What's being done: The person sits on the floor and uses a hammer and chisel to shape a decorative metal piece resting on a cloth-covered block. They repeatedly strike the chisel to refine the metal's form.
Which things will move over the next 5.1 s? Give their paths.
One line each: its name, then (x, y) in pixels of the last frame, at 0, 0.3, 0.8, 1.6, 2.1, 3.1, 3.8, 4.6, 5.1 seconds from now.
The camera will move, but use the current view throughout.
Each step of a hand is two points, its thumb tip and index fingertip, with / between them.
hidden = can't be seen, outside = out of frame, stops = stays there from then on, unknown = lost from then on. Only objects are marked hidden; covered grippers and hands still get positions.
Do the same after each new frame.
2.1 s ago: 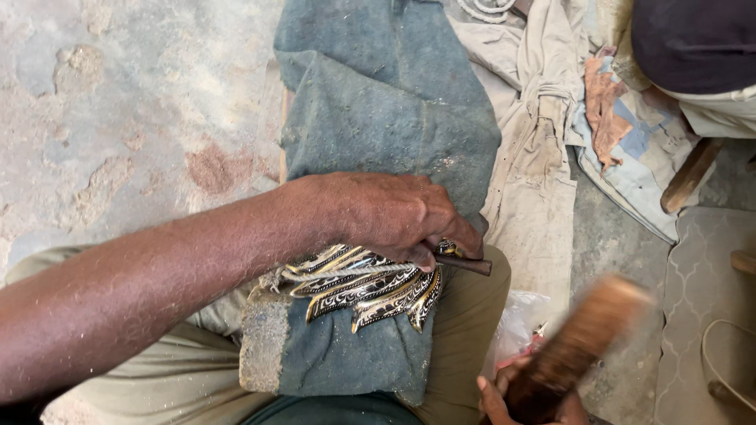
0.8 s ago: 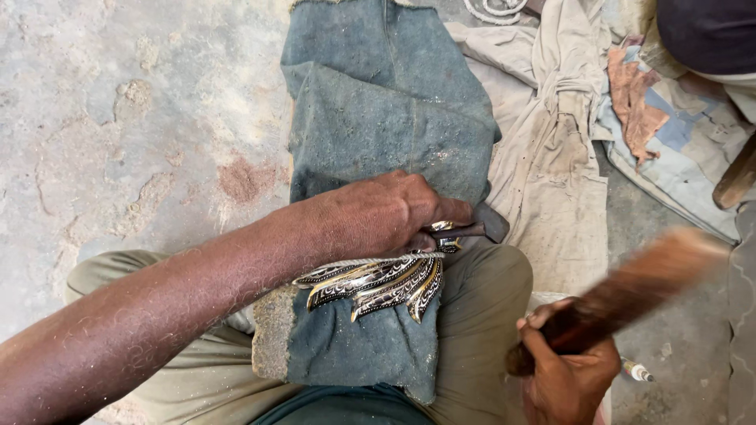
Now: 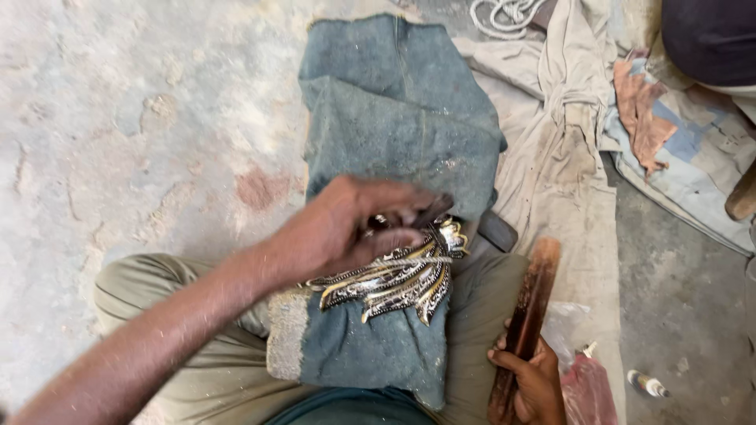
wooden mallet stick: (526, 328) (525, 292) (524, 299) (521, 314) (523, 317) (549, 201) (490, 179) (491, 195) (505, 199)
small metal chisel: (428, 214) (366, 286) (314, 286) (276, 274) (254, 266) (323, 205) (332, 215) (342, 222) (349, 226)
left hand: (420, 243)/(441, 205) (361, 314)/(369, 285) (343, 323)/(341, 256) (315, 307)/(298, 273) (251, 275)/(255, 249) (324, 239)/(322, 217) (325, 247)/(337, 202) (332, 256)/(350, 207) (334, 260)/(356, 206)
right hand: (495, 354)/(507, 325) (480, 312)/(493, 292) (442, 269)/(458, 250) (483, 328)/(502, 304) (486, 331)/(504, 308) (500, 280)/(506, 242) (509, 253)/(500, 216) (501, 267)/(497, 230) (494, 274)/(490, 237)

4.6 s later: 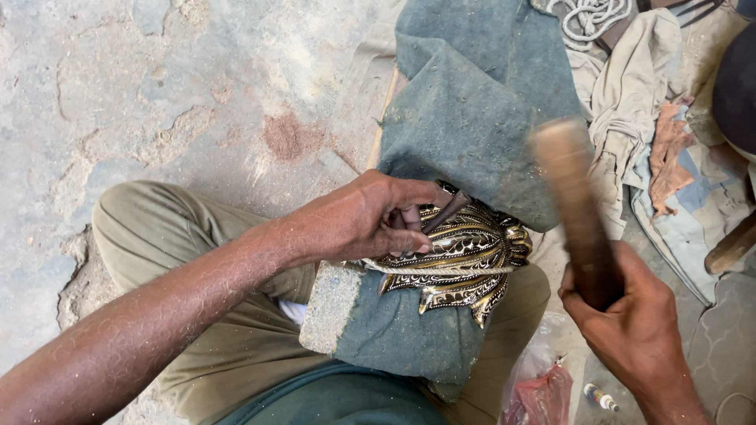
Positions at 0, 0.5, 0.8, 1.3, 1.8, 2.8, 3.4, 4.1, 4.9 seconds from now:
wooden mallet stick: (581, 224) (594, 233) (544, 251) (589, 245) (609, 253) (568, 227) (591, 224) (565, 237) (563, 267)
small metal chisel: (443, 215) (446, 220) (447, 220) (447, 224) (454, 221) (446, 206) (448, 220) (451, 219) (460, 230)
left hand: (427, 249)/(452, 201) (424, 253)/(454, 199) (425, 253)/(457, 202) (420, 253)/(460, 203) (428, 249)/(462, 202) (431, 240)/(458, 194) (441, 248)/(464, 192) (438, 250)/(468, 204) (439, 259)/(476, 213)
right hand: (570, 296)/(577, 259) (560, 299)/(564, 264) (560, 305)/(565, 274) (562, 307)/(574, 275) (568, 312)/(582, 282) (589, 291)/(590, 253) (601, 300)/(613, 256) (585, 296)/(594, 264) (575, 312)/(593, 286)

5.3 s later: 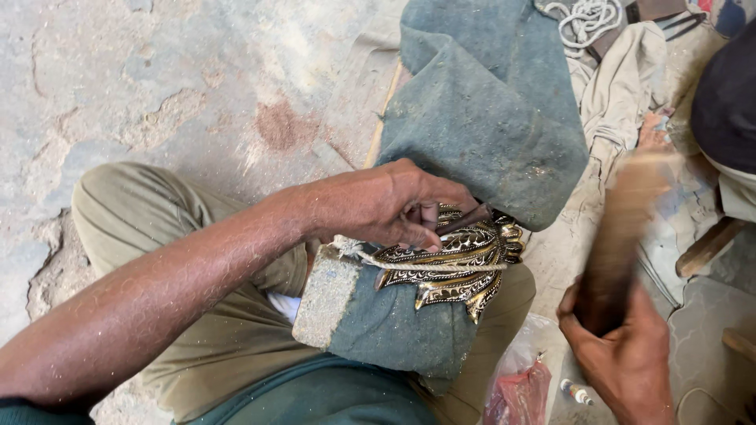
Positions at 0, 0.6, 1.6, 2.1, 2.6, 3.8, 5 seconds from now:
wooden mallet stick: (617, 254) (612, 262) (662, 306) (631, 267) (576, 246) (630, 267) (552, 282)
small metal chisel: (462, 222) (463, 224) (467, 235) (453, 209) (461, 218) (466, 227) (468, 235)
left hand: (438, 253)/(482, 208) (438, 251)/(482, 211) (439, 259)/(482, 228) (444, 236)/(455, 201) (445, 243)/(472, 200) (447, 251)/(486, 214) (444, 260)/(483, 229)
right hand: (556, 302)/(569, 276) (563, 313)/(575, 291) (592, 302)/(625, 284) (564, 311)/(583, 288) (600, 310)/(620, 270) (565, 311)/(583, 292) (559, 318)/(577, 302)

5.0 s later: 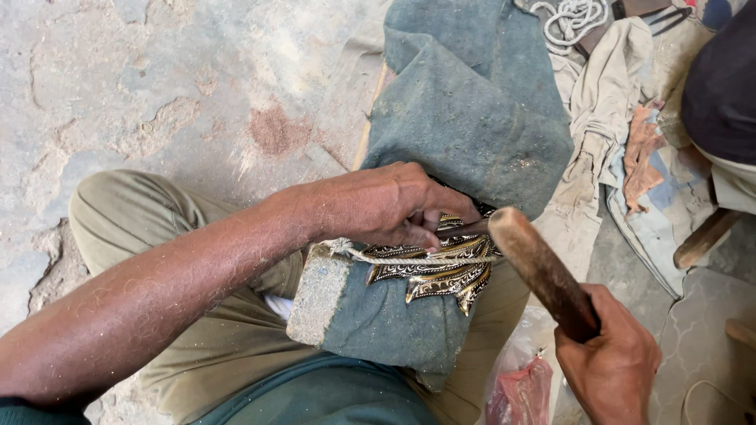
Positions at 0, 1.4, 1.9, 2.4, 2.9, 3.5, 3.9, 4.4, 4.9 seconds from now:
wooden mallet stick: (547, 277) (618, 256) (578, 219) (582, 213) (529, 241) (580, 233) (597, 246) (650, 270) (625, 280)
small metal chisel: (461, 230) (437, 200) (430, 199) (437, 202) (438, 204) (439, 210) (442, 211) (438, 216) (466, 188)
left hand: (438, 254)/(476, 225) (422, 232)/(445, 181) (421, 233)/(435, 194) (420, 233)/(446, 187) (419, 234)/(448, 187) (419, 238)/(447, 190) (419, 237)/(453, 196) (416, 242)/(450, 204) (456, 221)/(457, 191)
right hand: (554, 313)/(572, 297) (549, 303)/(571, 278) (566, 289)/(569, 261) (552, 281)/(557, 251) (544, 291)/(547, 265) (536, 292)/(542, 262) (546, 296)/(562, 264) (571, 276)/(596, 251) (573, 298)/(595, 265)

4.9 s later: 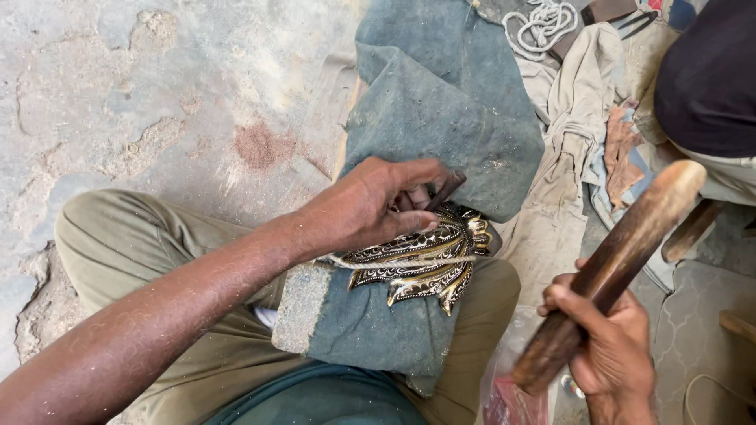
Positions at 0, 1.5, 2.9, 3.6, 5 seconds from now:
wooden mallet stick: (608, 274) (555, 221) (570, 234) (625, 239) (567, 169)
small metal chisel: (443, 192) (447, 196) (452, 209) (452, 205) (454, 199)
left hand: (435, 225)/(436, 195) (441, 228)/(450, 183) (442, 239)/(465, 196) (451, 233)/(470, 188) (447, 230)/(461, 184)
right hand: (559, 294)/(580, 262) (587, 270)/(595, 205) (572, 308)/(593, 255) (582, 304)/(614, 277) (551, 260)/(570, 198)

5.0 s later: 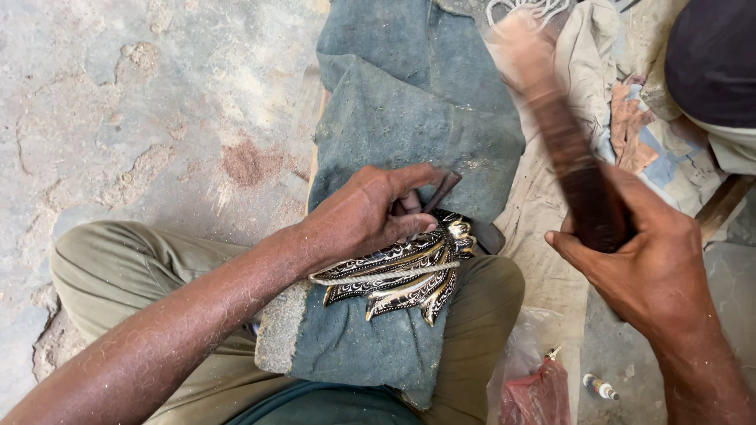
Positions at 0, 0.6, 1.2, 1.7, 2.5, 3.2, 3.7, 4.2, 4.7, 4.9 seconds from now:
wooden mallet stick: (567, 148) (519, 185) (578, 155) (509, 192) (679, 202) (565, 195) (573, 205) (607, 220) (578, 231) (612, 235)
small metal chisel: (439, 194) (443, 195) (449, 202) (451, 207) (445, 197) (451, 193) (458, 202) (460, 203) (464, 204) (466, 205)
left hand: (434, 227)/(446, 177) (435, 229)/(455, 179) (439, 235)/(463, 189) (437, 238)/(464, 193) (438, 227)/(444, 188) (445, 220)/(461, 177) (450, 228)/(465, 182) (449, 230)/(471, 182) (455, 232)/(480, 184) (450, 231)/(480, 188)
right hand: (557, 249)/(573, 179) (546, 253)/(567, 187) (534, 255)/(552, 191) (535, 258)/(559, 183) (587, 261)/(650, 223) (591, 264)/(602, 226) (581, 275)/(594, 239) (571, 287)/(577, 254) (555, 288)/(569, 253) (558, 294)/(566, 263)

